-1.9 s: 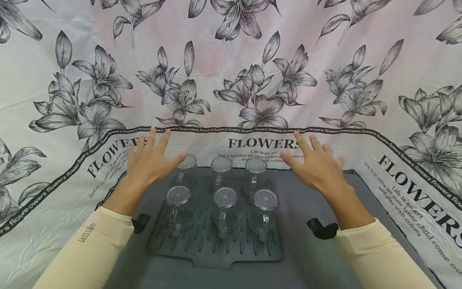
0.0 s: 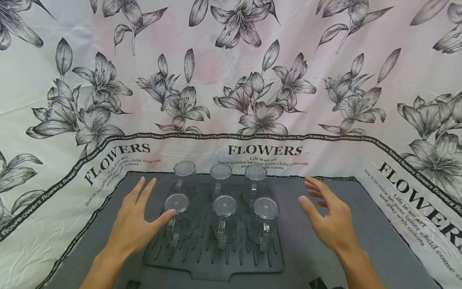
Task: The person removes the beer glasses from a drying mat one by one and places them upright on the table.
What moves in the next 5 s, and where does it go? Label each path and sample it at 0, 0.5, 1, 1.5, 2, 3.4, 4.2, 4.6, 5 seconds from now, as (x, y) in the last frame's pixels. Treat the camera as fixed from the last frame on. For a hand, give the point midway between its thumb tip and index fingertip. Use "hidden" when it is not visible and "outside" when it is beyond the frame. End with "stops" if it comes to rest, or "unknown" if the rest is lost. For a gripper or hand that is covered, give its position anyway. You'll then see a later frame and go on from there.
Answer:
left hand: (168, 193) (168, 209) (169, 223) (171, 235) (172, 242) (173, 245) (173, 246) unknown
right hand: (306, 186) (305, 195) (301, 201) (299, 207) (295, 211) (276, 229) (266, 234) (262, 234) (268, 233)

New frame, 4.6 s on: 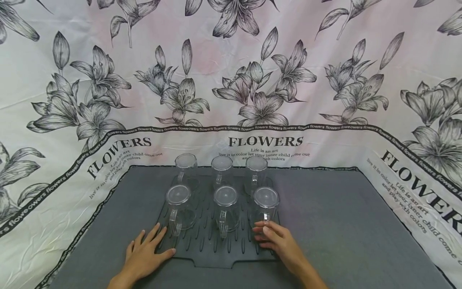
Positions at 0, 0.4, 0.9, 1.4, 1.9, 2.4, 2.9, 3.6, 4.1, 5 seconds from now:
clear beer mug with handle: (264, 210) (266, 209) (269, 205) (280, 198) (295, 192) (299, 192) (300, 193) (292, 197) (289, 202) (269, 204)
right hand: (262, 225) (268, 224) (279, 222) (287, 216) (289, 217) (288, 219) (291, 224) (285, 230) (282, 238) (296, 228)

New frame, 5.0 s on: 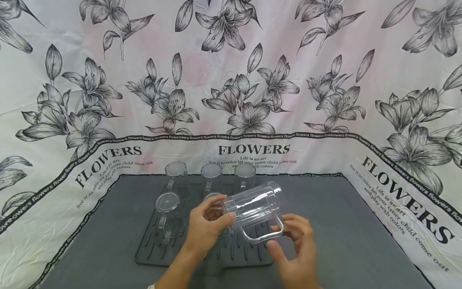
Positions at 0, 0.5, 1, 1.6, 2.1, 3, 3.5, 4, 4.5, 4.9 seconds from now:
clear beer mug with handle: (253, 206) (251, 202) (256, 205) (255, 213) (260, 211) (279, 195) (289, 184) (293, 175) (293, 172) (292, 169)
left hand: (235, 204) (234, 205) (241, 214) (248, 223) (249, 220) (200, 197) (170, 194) (154, 201) (152, 215) (156, 228)
right hand: (279, 228) (279, 225) (285, 221) (279, 227) (276, 230) (290, 221) (297, 209) (302, 197) (300, 190) (299, 185)

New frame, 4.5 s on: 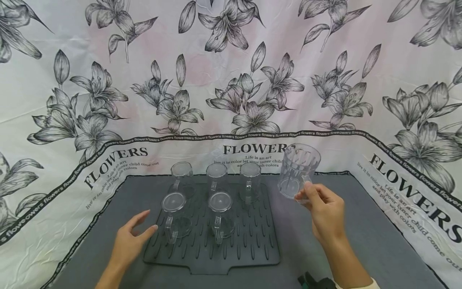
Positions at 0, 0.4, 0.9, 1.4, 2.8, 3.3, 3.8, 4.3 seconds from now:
clear beer mug with handle: (298, 171) (297, 168) (295, 171) (295, 174) (291, 186) stops
left hand: (159, 215) (163, 228) (167, 238) (168, 246) stops
right hand: (306, 188) (304, 184) (302, 185) (301, 186) (297, 194) (298, 194) (312, 189) (310, 193)

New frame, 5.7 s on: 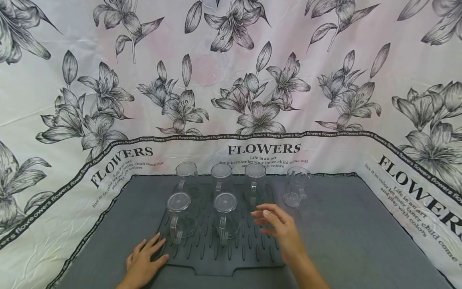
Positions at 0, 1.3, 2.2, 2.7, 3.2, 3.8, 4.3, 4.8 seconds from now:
clear beer mug with handle: (226, 216) (226, 216) (226, 216) (225, 214) (237, 208) (261, 190) (279, 183) (280, 185)
right hand: (263, 208) (233, 224) (222, 226) (221, 230) (235, 227) (257, 217) (274, 211) (277, 213)

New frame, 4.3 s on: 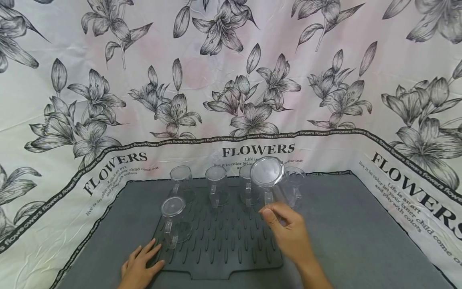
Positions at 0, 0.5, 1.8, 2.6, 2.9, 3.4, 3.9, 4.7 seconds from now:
clear beer mug with handle: (271, 183) (272, 186) (265, 191) (253, 197) (250, 201) (247, 204) (236, 201) (240, 203)
left hand: (170, 250) (170, 250) (152, 213) (211, 195) (221, 198) (226, 201) (216, 200) (227, 215)
right hand: (265, 212) (268, 214) (258, 222) (246, 232) (244, 236) (243, 240) (267, 221) (266, 219)

